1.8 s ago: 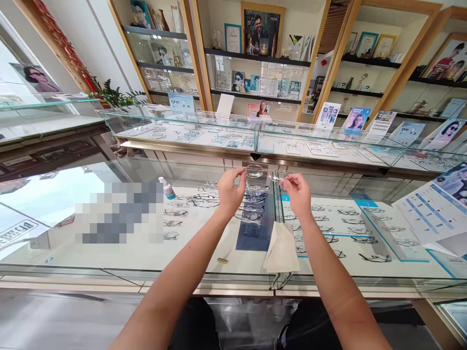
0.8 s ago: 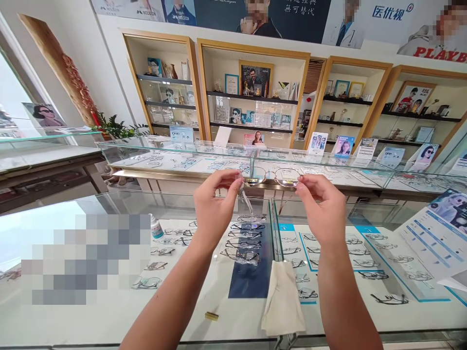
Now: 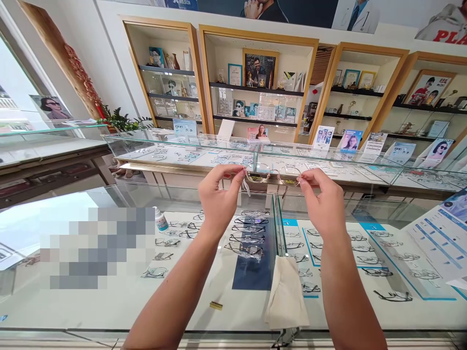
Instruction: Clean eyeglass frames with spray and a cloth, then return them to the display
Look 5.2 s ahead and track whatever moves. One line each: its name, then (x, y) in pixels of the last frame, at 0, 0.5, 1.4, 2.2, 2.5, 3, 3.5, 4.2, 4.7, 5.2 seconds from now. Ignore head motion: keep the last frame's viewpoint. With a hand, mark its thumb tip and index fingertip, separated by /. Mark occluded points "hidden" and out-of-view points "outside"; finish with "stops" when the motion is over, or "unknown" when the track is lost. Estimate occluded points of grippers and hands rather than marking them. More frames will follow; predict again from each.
left hand: (245, 172)/(244, 170) (244, 171)/(243, 170) (251, 180)/(246, 168) (263, 183)/(252, 163) (263, 184)/(254, 164) (261, 180)/(252, 161) (261, 180)/(250, 157) (263, 181)/(250, 162) (263, 180)/(248, 161) (261, 187)/(248, 170)
right hand: (302, 180)/(299, 183) (302, 175)/(301, 179) (306, 172)/(302, 175) (282, 189)/(292, 167) (282, 186)/(289, 169) (283, 183)/(290, 168) (285, 181)/(291, 165) (281, 184)/(287, 167) (281, 183)/(286, 166) (304, 184)/(297, 176)

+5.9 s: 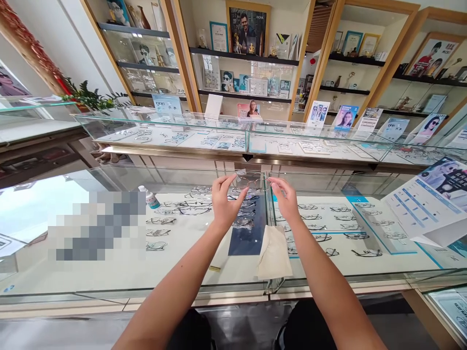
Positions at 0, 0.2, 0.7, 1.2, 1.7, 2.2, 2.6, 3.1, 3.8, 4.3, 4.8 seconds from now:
thin round metal eyeglasses: (255, 181) (253, 184) (257, 188) (257, 191) (253, 188) (253, 185) (255, 186) (224, 207) (197, 207) hidden hidden
left hand: (246, 188)/(237, 176) (247, 189)/(238, 176) (252, 193)/(248, 180) (255, 196)/(253, 183) (257, 198)/(251, 176) (248, 190)/(240, 184) (258, 193)/(256, 196) (224, 209)/(222, 213) (186, 218)/(189, 219) (189, 218)/(193, 212) (190, 209)/(192, 208)
right hand: (273, 184)/(267, 180) (272, 184)/(264, 184) (267, 189)/(266, 187) (263, 193)/(261, 195) (258, 195)/(260, 196) (260, 187)/(261, 191) (259, 190)/(258, 192) (243, 213)/(239, 212) (267, 192)/(282, 204) (267, 191)/(282, 205) (269, 189)/(283, 202)

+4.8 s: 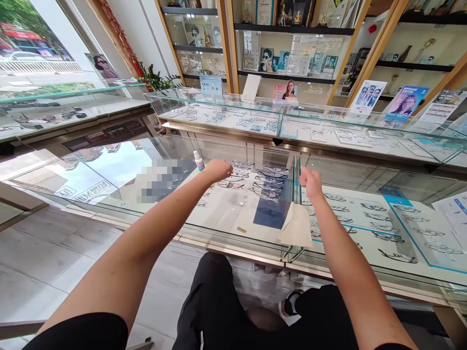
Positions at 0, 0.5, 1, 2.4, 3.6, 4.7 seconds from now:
thin metal-rimmed eyeglasses: (233, 179) (254, 164) (279, 168) (282, 171) (280, 168) (285, 169)
left hand: (227, 175)/(228, 175) (249, 168)/(245, 168) (280, 168)/(274, 173) (283, 173)/(278, 178) (271, 163)/(268, 165) (276, 169)/(277, 170)
right hand: (300, 166)/(311, 181) (302, 162)/(310, 178) (286, 174)/(287, 177) (284, 174)/(287, 177) (284, 173)/(281, 177) (291, 170)/(297, 153)

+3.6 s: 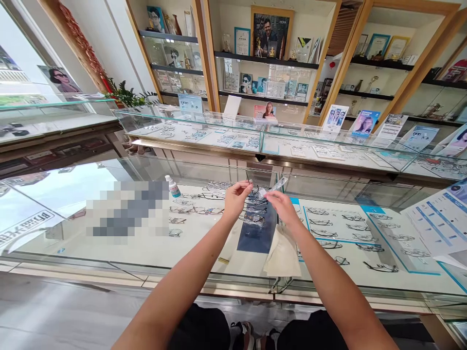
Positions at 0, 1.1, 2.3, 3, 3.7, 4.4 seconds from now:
thin metal-rimmed eyeglasses: (263, 191) (268, 191) (265, 190) (274, 190) (280, 187) (262, 198)
small white spray bottle: (173, 188) (173, 188) (173, 188) (170, 191) (238, 185) (248, 193)
left hand: (253, 187)/(250, 187) (259, 191)/(260, 193) (228, 179)/(226, 171) (180, 188)/(168, 184) (248, 174)/(239, 189) (252, 182)/(250, 201)
right hand: (267, 196)/(264, 199) (274, 192)/(279, 175) (270, 195)/(265, 191) (278, 193)/(274, 191) (284, 187)/(279, 188) (263, 197)/(260, 205)

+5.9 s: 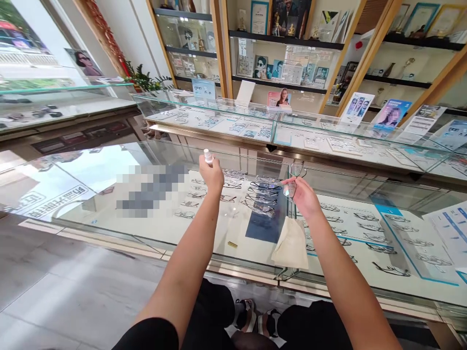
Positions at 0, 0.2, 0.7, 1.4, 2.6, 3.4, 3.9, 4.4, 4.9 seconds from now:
thin metal-rimmed eyeglasses: (293, 180) (295, 181) (295, 181) (301, 176) (308, 175) (290, 182) (278, 193) (279, 194) (272, 195)
small white spray bottle: (209, 162) (199, 162) (194, 173) stops
cream cleaning cloth: (291, 246) (291, 246) (291, 246) (291, 246) (288, 196) (274, 176) (274, 182) (282, 177) (277, 185)
left hand: (214, 158)/(214, 160) (205, 165)/(200, 160) (202, 173)/(196, 169) (268, 182)/(264, 185) (283, 201)/(290, 186) (269, 184)/(273, 170) (276, 180)/(277, 181) (280, 182)/(278, 182) (273, 174)/(273, 190)
right hand: (295, 179)/(290, 182) (295, 180)/(290, 183) (296, 180)/(290, 183) (303, 175)/(299, 178) (309, 173)/(305, 175) (292, 184)/(286, 189) (279, 191)/(275, 198) (278, 190)/(273, 196) (273, 193)/(268, 202)

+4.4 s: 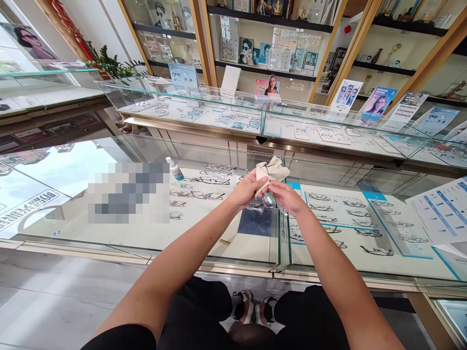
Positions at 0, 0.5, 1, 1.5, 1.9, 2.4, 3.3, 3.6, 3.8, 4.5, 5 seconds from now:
thin metal-rimmed eyeglasses: (269, 190) (262, 191) (261, 191) (265, 189) (265, 189) (265, 188) (281, 174) (275, 176) (272, 175) (264, 170) (276, 176)
cream cleaning cloth: (271, 172) (266, 181) (264, 179) (266, 176) (264, 176) (263, 177) (265, 184) (269, 190) (269, 191) (261, 185) (273, 192)
left hand: (270, 177)/(267, 176) (262, 168)/(262, 185) (262, 170)/(263, 182) (268, 178)/(266, 176) (264, 174)/(265, 179) (262, 170)/(263, 180) (263, 171)/(267, 180) (272, 180)/(270, 192) (273, 180)/(278, 187) (264, 170)/(263, 182) (278, 188)/(275, 187)
right hand: (268, 185)/(263, 192) (263, 189)/(258, 198) (262, 190)/(257, 197) (267, 186)/(263, 187) (267, 185)/(264, 190) (266, 185)/(263, 188) (285, 172)/(279, 176) (280, 175)/(274, 179) (275, 178)/(271, 181) (269, 179)/(265, 174) (277, 175)/(273, 177)

